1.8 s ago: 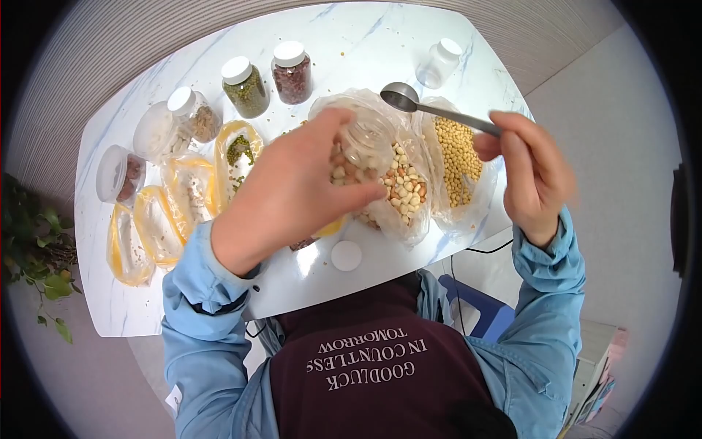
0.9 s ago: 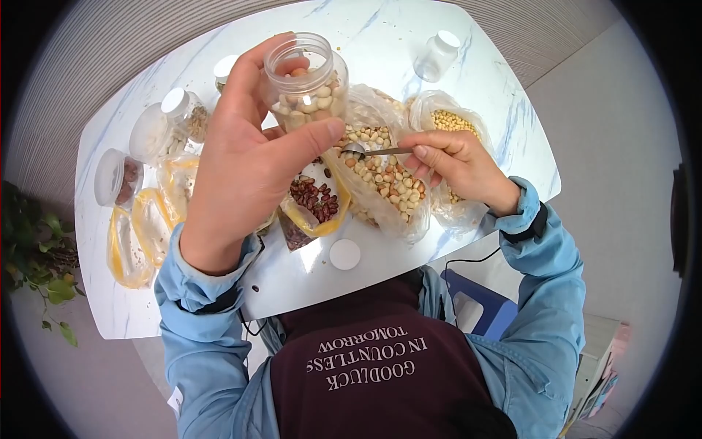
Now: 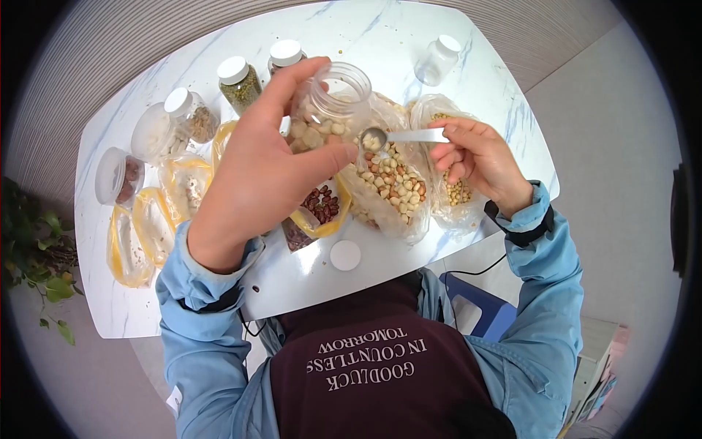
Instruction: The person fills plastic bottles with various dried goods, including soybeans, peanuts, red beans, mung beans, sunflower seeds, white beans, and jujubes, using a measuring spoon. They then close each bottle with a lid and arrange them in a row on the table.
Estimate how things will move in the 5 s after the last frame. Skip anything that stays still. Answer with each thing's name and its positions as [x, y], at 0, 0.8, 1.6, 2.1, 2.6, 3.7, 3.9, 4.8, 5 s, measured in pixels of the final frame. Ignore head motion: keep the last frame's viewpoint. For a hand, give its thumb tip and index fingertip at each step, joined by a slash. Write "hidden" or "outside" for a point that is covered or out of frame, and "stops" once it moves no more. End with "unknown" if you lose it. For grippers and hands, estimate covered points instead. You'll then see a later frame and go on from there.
clear plastic bottle of peanuts: [329, 110] [356, 140] [352, 131] [354, 133] [358, 140] [358, 136] [357, 136] [360, 143] [359, 152]
metal measuring spoon: [408, 136] [430, 130] [421, 144] [422, 159] [451, 114] [426, 153] [422, 162] [432, 180] [467, 157]
left hand: [350, 149]/[327, 70] [376, 180]/[355, 105] [375, 172]/[348, 94] [376, 174]/[353, 98] [369, 183]/[355, 110] [372, 184]/[353, 106] [374, 183]/[355, 105] [373, 185]/[362, 107] [372, 192]/[362, 117]
right hand: [451, 126]/[429, 127] [503, 165]/[489, 142] [452, 170]/[434, 150] [455, 144]/[438, 148] [500, 112]/[477, 108] [453, 163]/[441, 149] [448, 171]/[436, 158] [472, 189]/[452, 180] [511, 171]/[489, 159]

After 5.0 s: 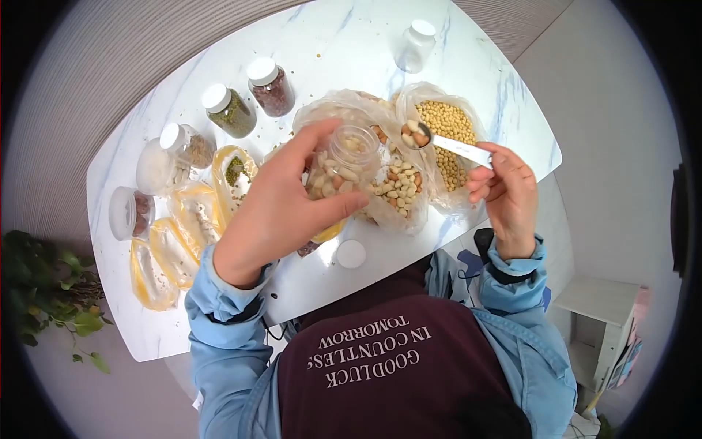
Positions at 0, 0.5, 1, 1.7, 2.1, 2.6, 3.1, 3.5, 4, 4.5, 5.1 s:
clear plastic bottle of peanuts: [342, 165] [343, 165] [352, 164] [339, 151] [338, 147] [336, 148] [355, 169] [360, 171] [346, 161] [337, 151] [340, 154]
metal measuring spoon: [453, 146] [433, 128] [430, 141] [423, 195] [413, 194] [414, 176] [466, 154] [426, 169] [426, 148] [397, 179] [439, 148]
left hand: [359, 201]/[340, 129] [366, 202]/[339, 128] [364, 200]/[345, 127] [357, 189]/[336, 115] [360, 181]/[336, 113] [358, 181]/[334, 115] [371, 206]/[352, 139] [368, 208]/[355, 133] [364, 195]/[337, 128] [356, 185]/[330, 116] [359, 189]/[333, 122]
right hand: [498, 154]/[475, 145] [495, 133]/[466, 119] [482, 185]/[475, 165] [452, 206]/[444, 196] [419, 206]/[417, 194] [433, 188]/[428, 174] [489, 185]/[489, 165] [457, 211]/[453, 189] [459, 194]/[449, 169] [412, 199]/[403, 184] [458, 171]/[454, 153]

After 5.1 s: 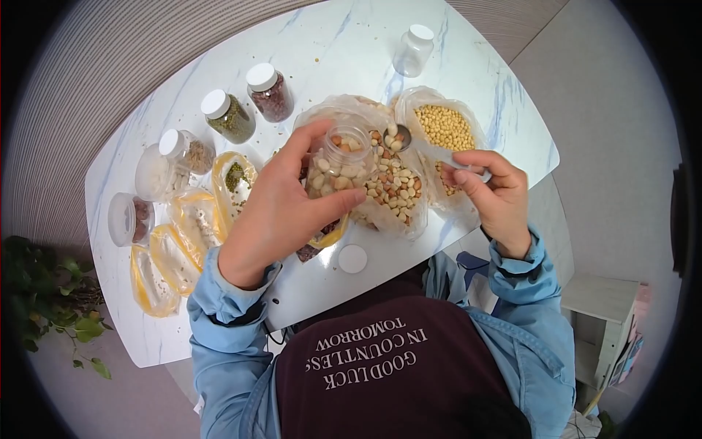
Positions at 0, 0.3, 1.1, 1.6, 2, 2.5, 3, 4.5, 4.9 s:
clear plastic bottle of peanuts: [341, 161] [349, 170] [343, 165] [341, 165] [343, 165] [347, 168] [352, 173] [343, 163] [343, 164]
metal measuring spoon: [437, 154] [441, 158] [395, 168] [425, 177] [416, 174] [436, 140] [424, 127] [394, 173] [409, 183]
left hand: [360, 196]/[333, 129] [367, 205]/[345, 138] [362, 201]/[338, 131] [362, 201]/[337, 134] [363, 202]/[339, 133] [364, 205]/[340, 138] [365, 209]/[346, 138] [365, 200]/[336, 129] [357, 200]/[340, 131]
right hand: [456, 176]/[452, 158] [467, 192]/[464, 174] [434, 185]/[406, 168] [450, 180]/[433, 169] [443, 161]/[426, 162] [471, 130]/[450, 128] [479, 116]/[448, 107] [425, 174]/[405, 168] [436, 173]/[419, 174]

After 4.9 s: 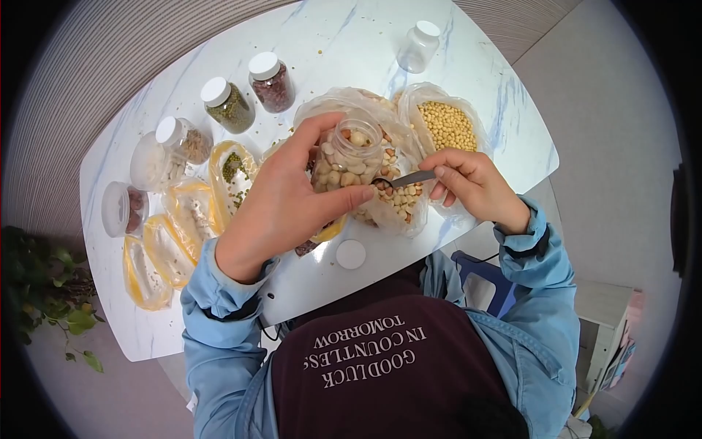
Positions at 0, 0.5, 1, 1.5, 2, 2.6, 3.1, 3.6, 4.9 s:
clear plastic bottle of peanuts: [347, 156] [347, 156] [353, 162] [354, 161] [347, 154] [347, 154] [345, 153] [356, 165] [315, 119]
metal measuring spoon: [410, 179] [423, 163] [448, 118] [421, 136] [421, 166] [410, 179] [434, 142] [430, 129] [419, 177]
left hand: [359, 193]/[344, 122] [368, 195]/[343, 124] [371, 200]/[350, 131] [376, 201]/[354, 131] [367, 194]/[342, 122] [368, 196]/[341, 122] [363, 192]/[338, 122] [368, 202]/[349, 130] [346, 151]/[298, 83]
right hand: [438, 170]/[421, 170] [451, 150]/[434, 150] [497, 111]/[471, 100] [477, 181]/[462, 165] [451, 174]/[431, 163] [436, 164]/[420, 165] [471, 135]/[453, 129] [483, 127]/[459, 108] [448, 185]/[429, 173]

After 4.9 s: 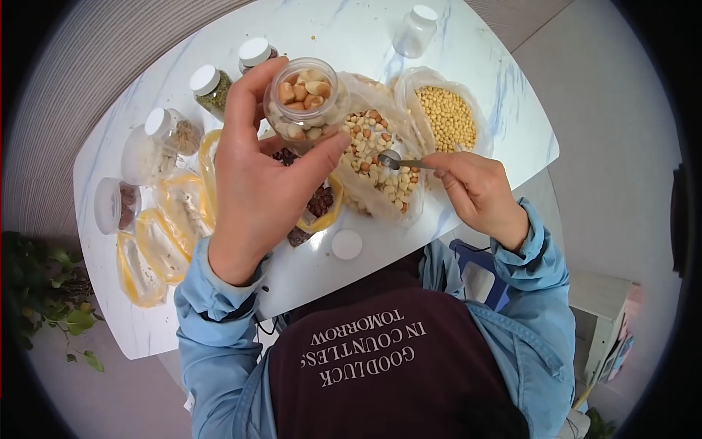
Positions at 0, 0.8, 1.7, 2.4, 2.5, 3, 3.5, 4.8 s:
metal measuring spoon: [417, 164] [423, 159] [397, 162] [440, 137] [464, 119] [461, 101] [391, 123] [394, 119]
right hand: [448, 171]/[428, 159] [448, 153]/[434, 147] [419, 163]/[409, 151] [476, 135]/[461, 124] [501, 127]/[487, 110] [488, 138]/[480, 118] [418, 136]/[403, 119] [422, 106]/[407, 104]

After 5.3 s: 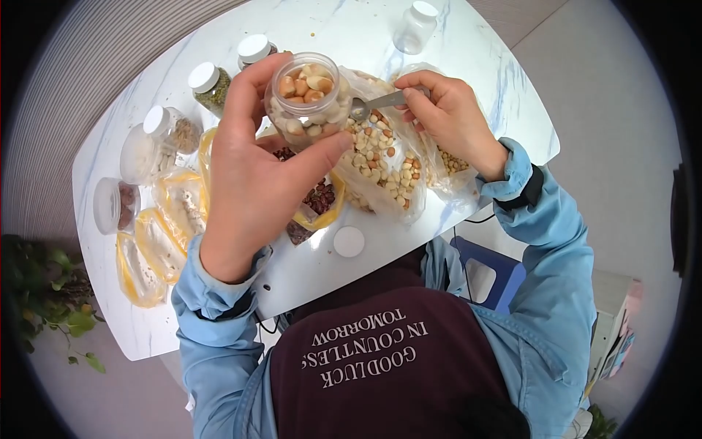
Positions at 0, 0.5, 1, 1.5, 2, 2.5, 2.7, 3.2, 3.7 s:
metal measuring spoon: [386, 101] [371, 106] [383, 107] [388, 110] [403, 115] [393, 130] [391, 128] [412, 130] [419, 140]
right hand: [407, 94]/[398, 87] [391, 103]/[384, 99] [402, 97]/[390, 98] [406, 100]/[394, 100] [423, 104]/[411, 103] [410, 133]/[400, 122] [412, 122]/[400, 116] [436, 122]/[424, 120] [443, 132]/[429, 131]

